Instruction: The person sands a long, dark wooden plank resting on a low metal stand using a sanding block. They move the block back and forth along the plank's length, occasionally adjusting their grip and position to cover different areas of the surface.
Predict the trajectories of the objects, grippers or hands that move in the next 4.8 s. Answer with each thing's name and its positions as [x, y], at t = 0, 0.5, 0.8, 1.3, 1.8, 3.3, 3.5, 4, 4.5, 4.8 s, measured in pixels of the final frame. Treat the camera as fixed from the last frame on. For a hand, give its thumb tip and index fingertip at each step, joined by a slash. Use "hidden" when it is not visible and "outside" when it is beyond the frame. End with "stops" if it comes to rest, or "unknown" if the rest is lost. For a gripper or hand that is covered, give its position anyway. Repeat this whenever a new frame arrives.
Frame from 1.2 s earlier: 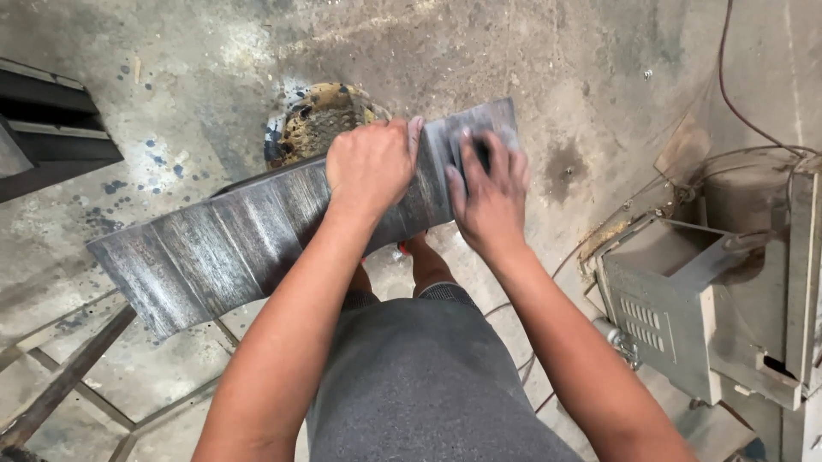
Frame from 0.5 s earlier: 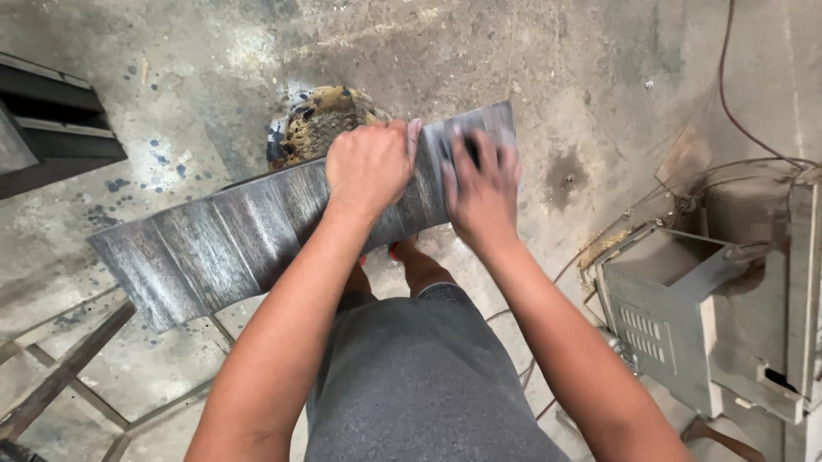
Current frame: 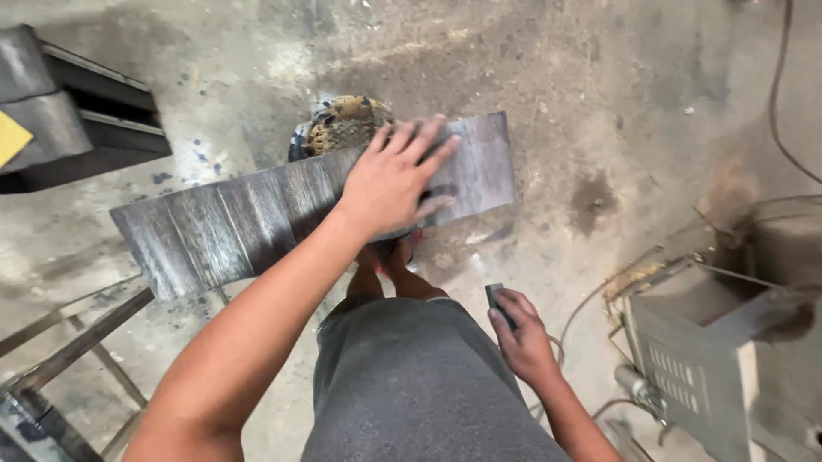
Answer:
dark gray sanding block: [500, 305] [512, 315] [529, 262] [459, 181] [460, 157] [460, 165] [458, 135] [458, 163] [440, 124] [408, 180]
left hand: [455, 200]/[456, 137] [450, 199]/[447, 126] [387, 135]/[358, 119] [376, 138]/[344, 160] [370, 134]/[348, 161] [367, 134]/[347, 160] [368, 136]/[347, 160] [366, 133]/[347, 158] [365, 129]/[343, 161] [360, 130]/[348, 153]
right hand: [493, 313]/[493, 295] [510, 307]/[501, 291] [521, 264]/[520, 240] [443, 181]/[446, 154] [440, 179]/[442, 146] [444, 191]/[447, 156] [440, 157]/[444, 124] [436, 180]/[440, 149] [418, 145]/[420, 112] [385, 199]/[383, 167]

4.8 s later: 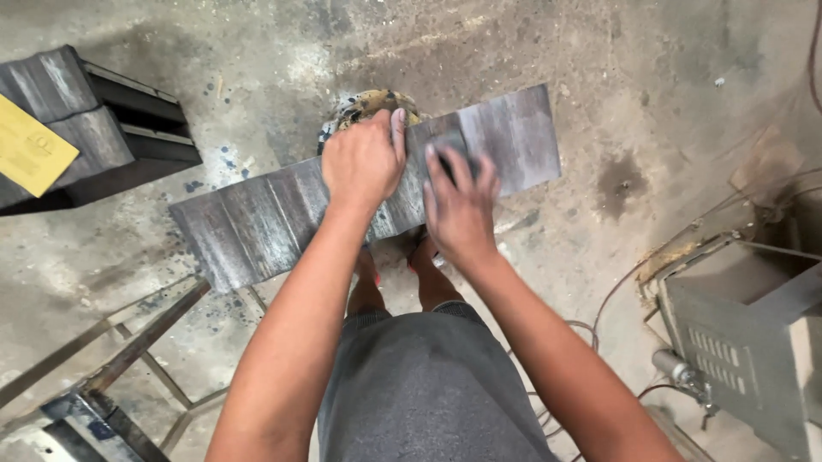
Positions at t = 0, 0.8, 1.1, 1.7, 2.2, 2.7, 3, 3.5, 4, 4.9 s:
dark gray sanding block: [451, 163] [444, 170] [452, 174] [438, 147] [439, 157] [451, 172] [455, 182] [436, 126] [460, 166] [452, 120]
left hand: [403, 115]/[388, 141] [403, 113]/[389, 143] [404, 115]/[389, 144] [395, 108]/[387, 132] [389, 107]/[385, 113] [388, 108]/[383, 101] [386, 118]/[382, 106] [391, 117]/[382, 118] [391, 115]/[381, 105] [390, 118]/[383, 107]
right hand: [428, 184]/[426, 152] [423, 204]/[419, 168] [428, 215]/[428, 162] [421, 194]/[421, 143] [427, 205]/[422, 153] [431, 221]/[428, 167] [433, 221]/[433, 178] [420, 159]/[421, 118] [439, 199]/[443, 154] [428, 151]/[437, 107]

